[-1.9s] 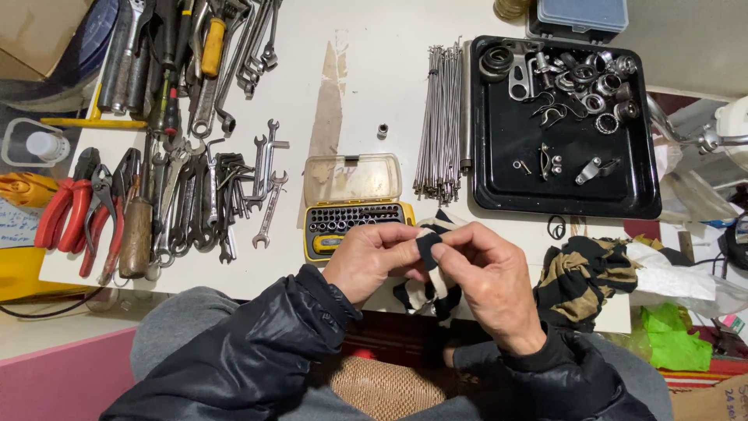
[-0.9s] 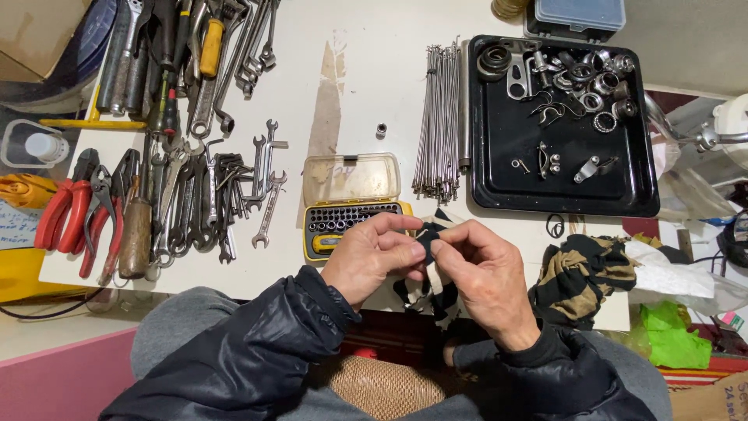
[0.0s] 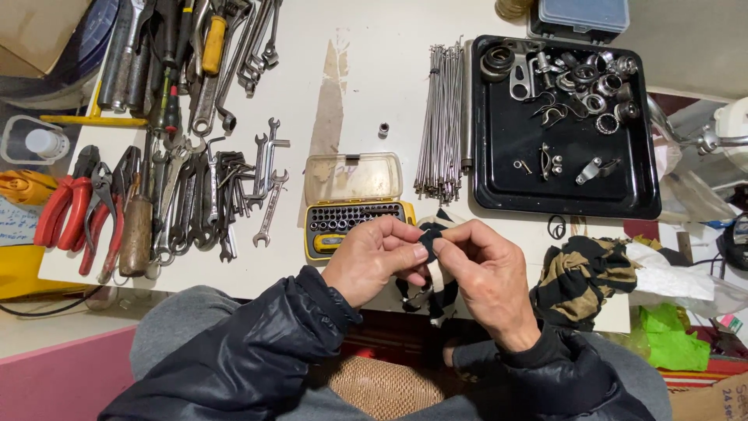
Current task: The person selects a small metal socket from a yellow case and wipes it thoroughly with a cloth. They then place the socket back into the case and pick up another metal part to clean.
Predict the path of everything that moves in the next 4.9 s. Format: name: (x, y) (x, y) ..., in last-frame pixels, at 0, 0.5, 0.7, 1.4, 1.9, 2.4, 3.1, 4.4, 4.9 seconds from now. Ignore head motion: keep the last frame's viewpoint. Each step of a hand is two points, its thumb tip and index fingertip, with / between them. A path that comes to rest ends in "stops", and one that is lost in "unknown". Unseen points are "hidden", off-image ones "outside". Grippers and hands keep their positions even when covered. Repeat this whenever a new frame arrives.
left hand: (426, 252)/(421, 239) (425, 242)/(427, 228) (420, 241)/(422, 229) (422, 243)/(415, 234) (424, 244)/(415, 236) (425, 247)/(418, 233) (419, 245)/(419, 234) (419, 244)/(419, 243) (419, 238)/(419, 240)

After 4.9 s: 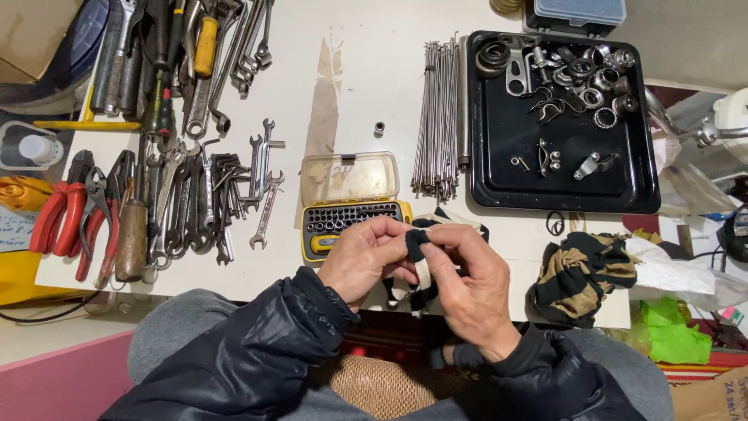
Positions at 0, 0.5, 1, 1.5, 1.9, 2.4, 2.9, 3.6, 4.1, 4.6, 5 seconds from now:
black and cream striped cloth: (424, 262) (426, 261) (420, 252) (425, 257) (426, 260) (430, 258) (429, 266) (429, 264) (433, 248) (517, 213) (507, 211)
small metal socket: hidden hidden hidden hidden hidden hidden hidden hidden (403, 212) (391, 199) hidden
left hand: (415, 238)/(416, 239) (418, 228)/(417, 236) (409, 229)/(407, 228) (420, 237)/(414, 235) (412, 238)/(408, 243) (416, 249)/(418, 253) (425, 250)/(425, 247) (420, 251)/(418, 256) (395, 209)/(402, 208) (383, 196)/(394, 193) (374, 165)/(368, 167)
right hand: (428, 248)/(425, 240) (438, 239)/(438, 230) (427, 243)/(421, 220) (431, 243)/(428, 225) (433, 252)/(433, 244) (439, 256)/(426, 249) (438, 256)/(434, 237) (431, 251)/(429, 242) (461, 231)/(460, 218) (575, 196)/(593, 179) (569, 183)/(573, 171)

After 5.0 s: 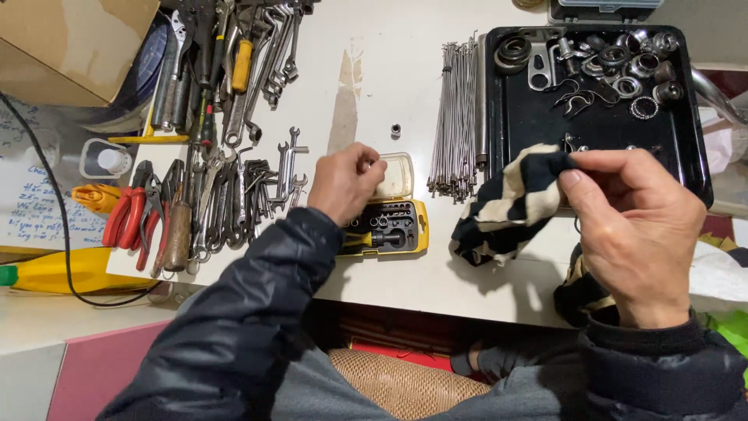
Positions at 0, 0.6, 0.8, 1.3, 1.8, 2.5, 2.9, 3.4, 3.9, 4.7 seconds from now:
black and cream striped cloth: (514, 203) (453, 221) (449, 223) (464, 251) (492, 242) (498, 241) (509, 240) stops
left hand: (384, 163)/(379, 165) (379, 135)/(374, 135) (383, 137)/(378, 131) (387, 139)/(387, 126) (371, 196)/(368, 193) (374, 239)/(356, 206) (374, 260)/(362, 200) (374, 263)/(360, 202) (376, 264)/(360, 201) (365, 269)/(360, 199)
right hand: (570, 170)/(574, 158) (474, 243)/(469, 203) (467, 261)/(461, 221) (490, 257)/(478, 255) (483, 281)/(476, 262) (437, 256)/(444, 245) (384, 231)/(416, 219) (372, 224)/(407, 224) (379, 225)/(405, 225) (384, 229)/(396, 222)

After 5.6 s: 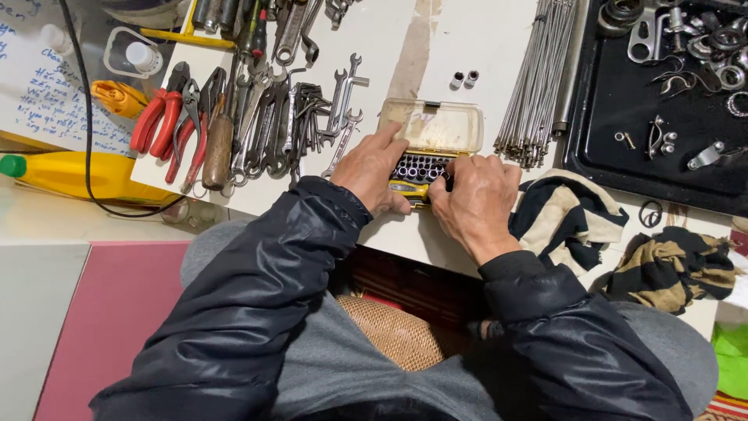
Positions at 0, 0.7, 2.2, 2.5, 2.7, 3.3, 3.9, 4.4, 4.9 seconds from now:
black and cream striped cloth: (566, 220) (566, 220) (566, 220) (566, 220) (566, 220) (566, 220) (566, 220) (549, 226) (546, 220)
small metal socket: hidden hidden hidden hidden hidden (495, 176) (514, 183) (523, 184) (524, 185)
left hand: (409, 216)/(405, 144) (410, 213)/(409, 146) (409, 211)/(408, 146) (410, 211)/(408, 145) (411, 211)/(410, 146) (477, 183)/(480, 178) (508, 184)/(516, 172) (518, 177)/(518, 178) (518, 185)/(520, 181)
right hand: (442, 181)/(450, 175) (444, 174)/(450, 174) (441, 180)/(445, 172) (444, 180)/(445, 172) (449, 178)/(454, 171) (499, 185)/(505, 168) (516, 196)/(527, 172) (531, 257)/(540, 246) (553, 219)/(546, 198)

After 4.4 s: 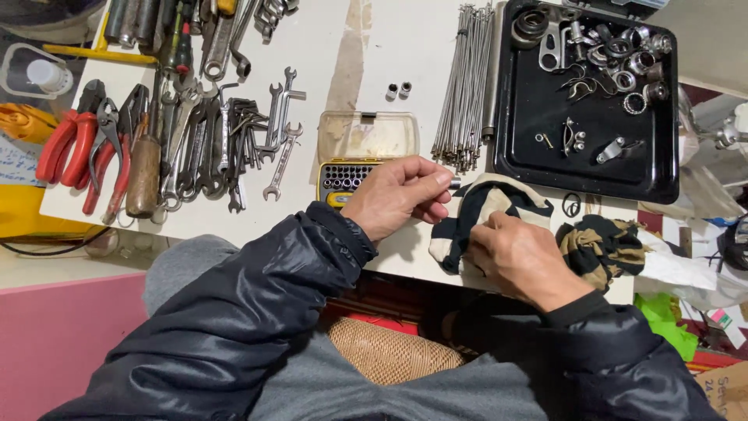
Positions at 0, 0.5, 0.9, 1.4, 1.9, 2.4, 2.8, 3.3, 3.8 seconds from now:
black and cream striped cloth: (486, 220) (481, 214) (451, 217) (455, 234) (455, 233) (452, 217) (451, 212) (461, 208) (488, 193)
left hand: (447, 177)/(450, 178) (449, 184)/(450, 180) (452, 193)/(453, 191) (456, 199)/(453, 195) (453, 207)/(459, 198) (454, 199)/(448, 193) (452, 191)/(450, 178) (397, 272)/(407, 255) (503, 160)/(515, 132)
right hand: (471, 250)/(477, 240) (483, 213)/(476, 194) (475, 197)/(460, 180) (468, 201)/(469, 190) (471, 212)/(472, 201) (468, 199)/(461, 179) (460, 200)/(463, 168) (487, 190)/(488, 174) (517, 172)/(524, 150)

